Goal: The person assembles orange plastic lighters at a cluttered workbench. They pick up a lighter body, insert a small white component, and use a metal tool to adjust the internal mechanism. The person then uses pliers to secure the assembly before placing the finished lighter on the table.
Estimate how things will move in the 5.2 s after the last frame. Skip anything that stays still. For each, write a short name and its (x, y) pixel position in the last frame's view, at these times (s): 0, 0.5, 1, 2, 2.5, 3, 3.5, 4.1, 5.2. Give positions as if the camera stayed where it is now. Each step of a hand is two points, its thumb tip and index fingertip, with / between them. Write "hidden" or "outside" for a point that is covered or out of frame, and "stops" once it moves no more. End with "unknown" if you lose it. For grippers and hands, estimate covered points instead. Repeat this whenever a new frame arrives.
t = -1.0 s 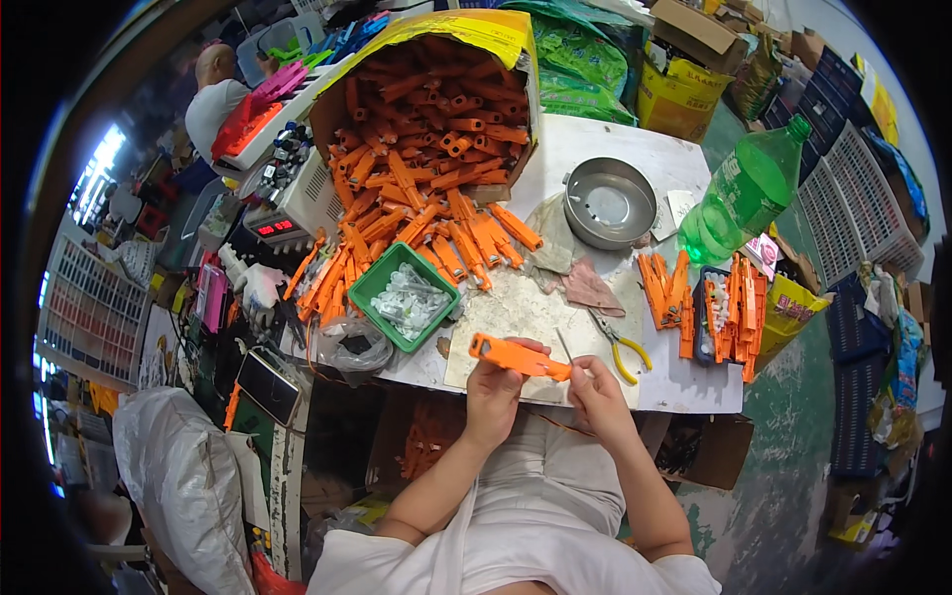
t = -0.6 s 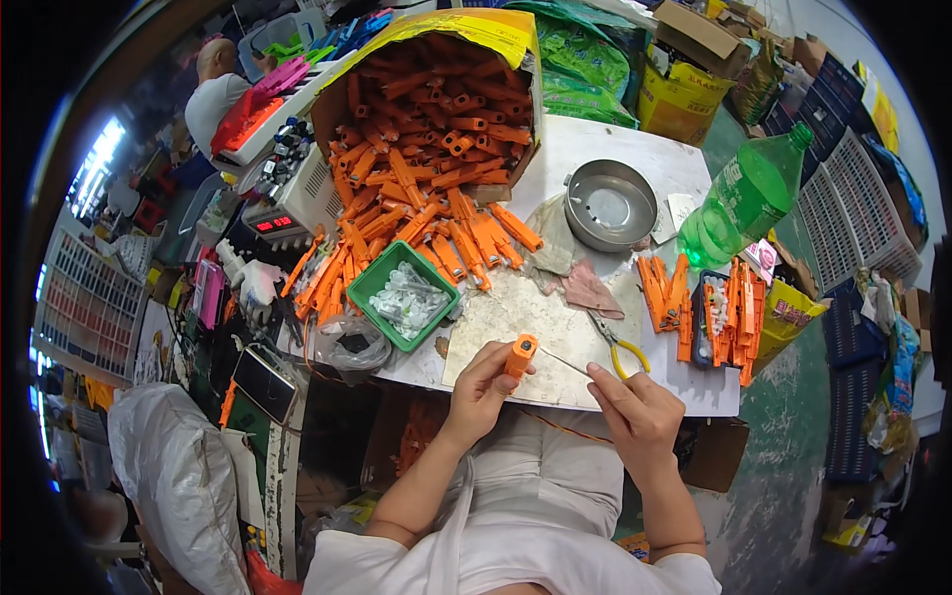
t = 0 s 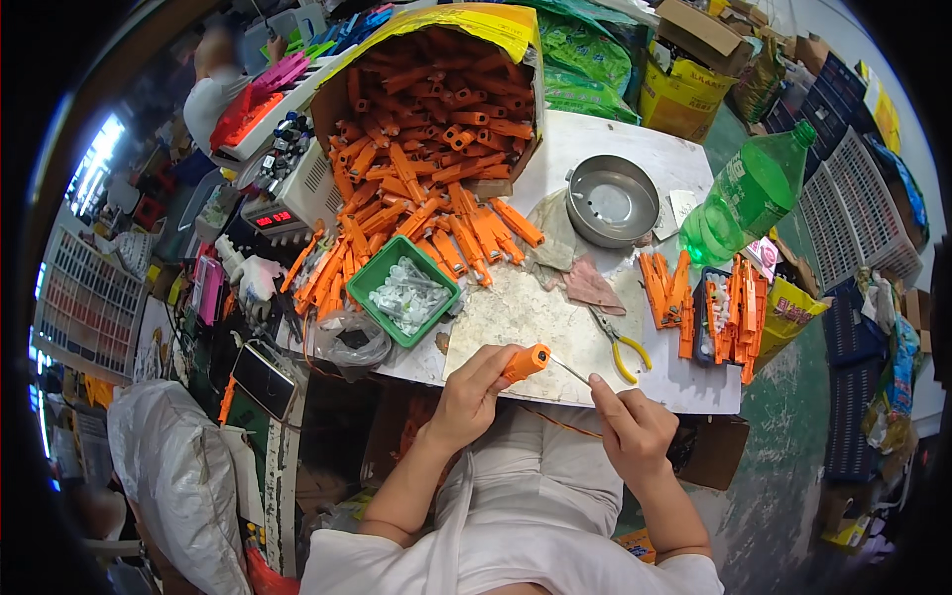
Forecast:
small screwdriver with blue handle: (582, 379) (583, 383) (580, 388) (566, 395) (569, 396) (573, 410) (566, 405) (576, 407) (584, 303)
left hand: (504, 377)/(521, 346) (505, 378)/(523, 351) (507, 378)/(523, 351) (530, 396)/(528, 350) (539, 390)/(536, 354) (537, 377)/(540, 351) (545, 379)/(544, 355) (544, 367)/(549, 343) (519, 361)/(508, 329)
right hand: (596, 399)/(592, 378) (589, 405)/(589, 384) (590, 408)/(589, 386) (586, 413)/(576, 399) (591, 422)/(581, 397) (588, 427)/(579, 409) (598, 430)/(578, 406) (592, 420)/(579, 412) (538, 374)/(540, 345)

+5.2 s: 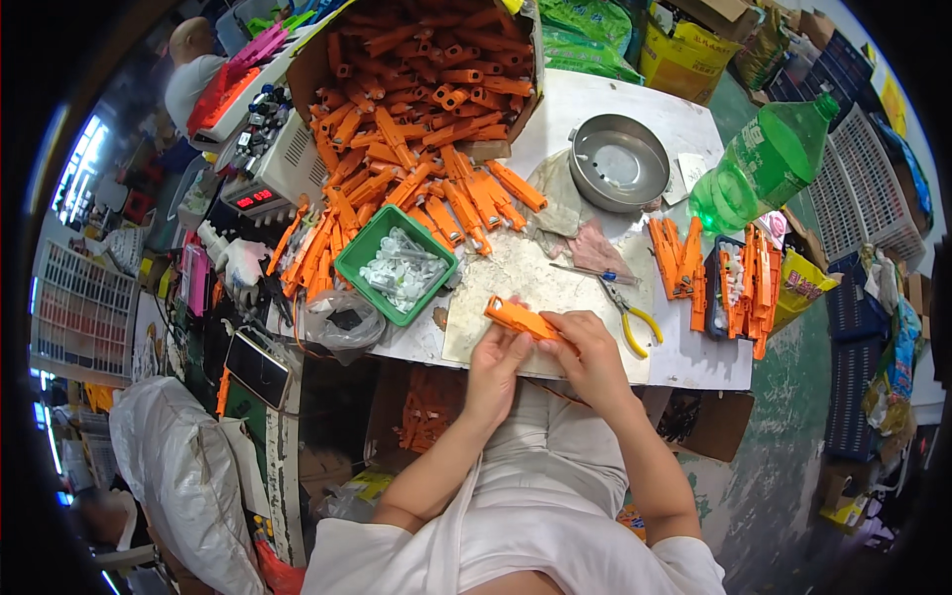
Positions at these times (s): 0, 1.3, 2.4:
orange plastic lighter body: (525, 321) (546, 344) (541, 355)
left hand: (524, 336)/(512, 300) (504, 350)/(506, 327) (519, 351)/(525, 334)
right hand: (545, 349)/(547, 318) (818, 425)/(783, 344) (532, 365)/(543, 334)

